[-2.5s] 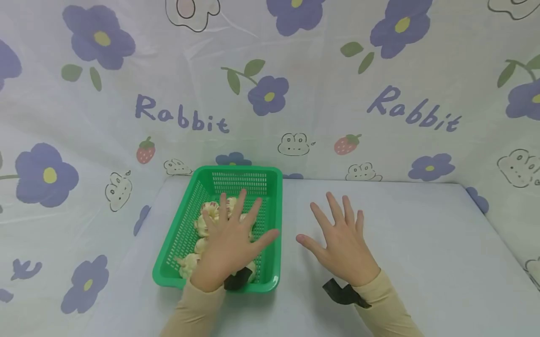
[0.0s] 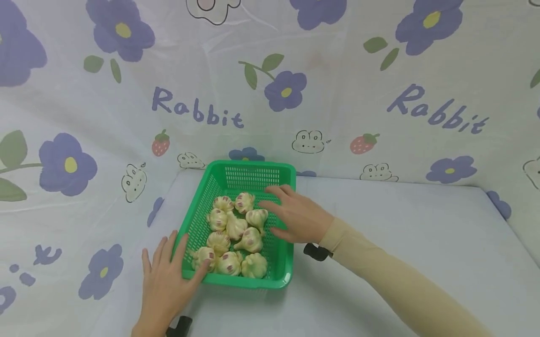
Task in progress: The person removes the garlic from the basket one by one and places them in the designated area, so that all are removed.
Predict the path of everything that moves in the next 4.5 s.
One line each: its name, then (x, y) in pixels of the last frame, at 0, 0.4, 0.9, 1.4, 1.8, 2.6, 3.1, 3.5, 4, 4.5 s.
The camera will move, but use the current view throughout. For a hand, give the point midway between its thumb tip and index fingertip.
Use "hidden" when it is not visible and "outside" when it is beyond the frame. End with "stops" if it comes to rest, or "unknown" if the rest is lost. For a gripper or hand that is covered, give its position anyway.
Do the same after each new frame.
garlic bulb: (256, 219) (256, 219) (256, 219) (255, 221) (255, 221) (254, 209) (259, 198) (274, 187) (298, 181) (314, 178)
right hand: (270, 212) (261, 209) (258, 214) (257, 221) (259, 224) (255, 204) (263, 194) (276, 187) (300, 182) (314, 179)

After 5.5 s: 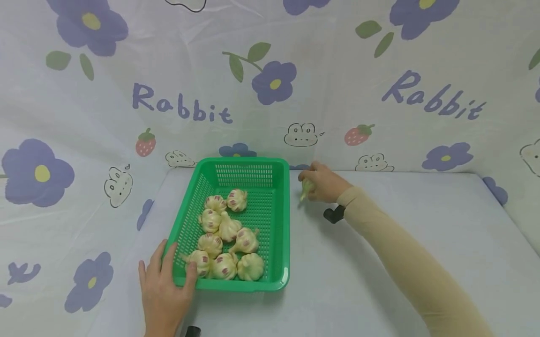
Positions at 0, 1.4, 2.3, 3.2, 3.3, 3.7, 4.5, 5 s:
right hand: (305, 187) (305, 189) (304, 175) (278, 175) (273, 175) (257, 177) (235, 188) (235, 191)

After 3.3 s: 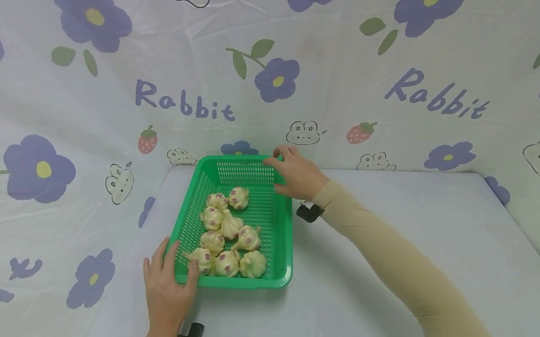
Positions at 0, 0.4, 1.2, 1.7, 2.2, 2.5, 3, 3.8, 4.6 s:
garlic bulb: (239, 198) (239, 198) (239, 198) (235, 200) (234, 200) (234, 199) (234, 196) (231, 182) (251, 176)
right hand: (275, 173) (259, 175) (236, 186) (237, 189) (239, 199) (239, 199) (240, 195) (240, 183) (258, 176)

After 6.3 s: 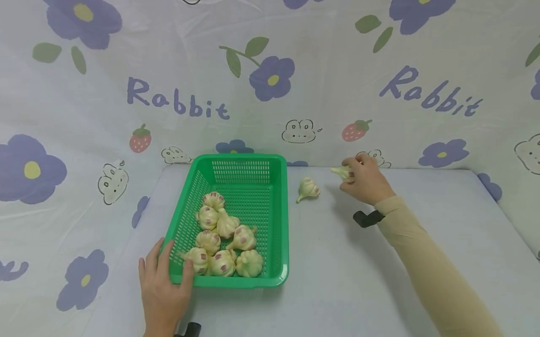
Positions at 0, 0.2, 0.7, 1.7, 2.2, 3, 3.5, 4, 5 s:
garlic bulb: (347, 173) (346, 175) (342, 189) (340, 192) (340, 191) (344, 192) stops
right hand: (343, 174) (341, 177) (338, 186) (336, 189) (337, 186) (334, 174) (321, 172) (302, 171) (249, 177)

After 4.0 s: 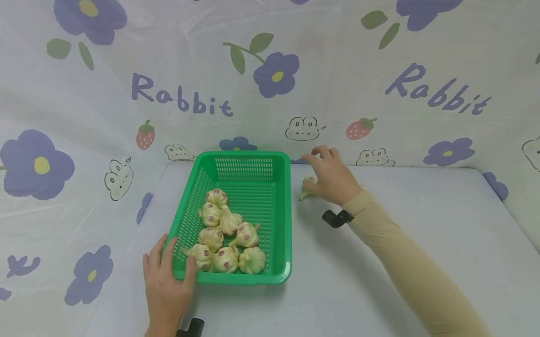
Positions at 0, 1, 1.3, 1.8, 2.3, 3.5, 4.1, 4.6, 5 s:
garlic bulb: (217, 198) (217, 198) (217, 198) (217, 198) (217, 198) (214, 189) (216, 180) (216, 174) (218, 173)
right hand: (306, 169) (252, 175) (242, 180) (225, 185) (215, 187) (222, 187) (224, 180) stops

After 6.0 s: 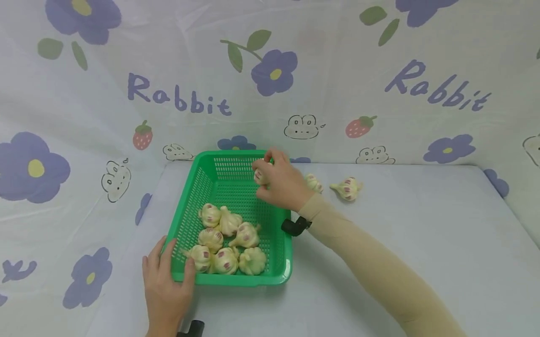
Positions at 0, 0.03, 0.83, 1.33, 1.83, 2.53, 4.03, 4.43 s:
garlic bulb: (261, 176) (263, 176) (316, 180) (349, 178) (380, 178) (388, 184) (383, 191) (383, 191)
right hand: (264, 178) (265, 178) (311, 180) (343, 179) (370, 178) (378, 184) (374, 189) (374, 188)

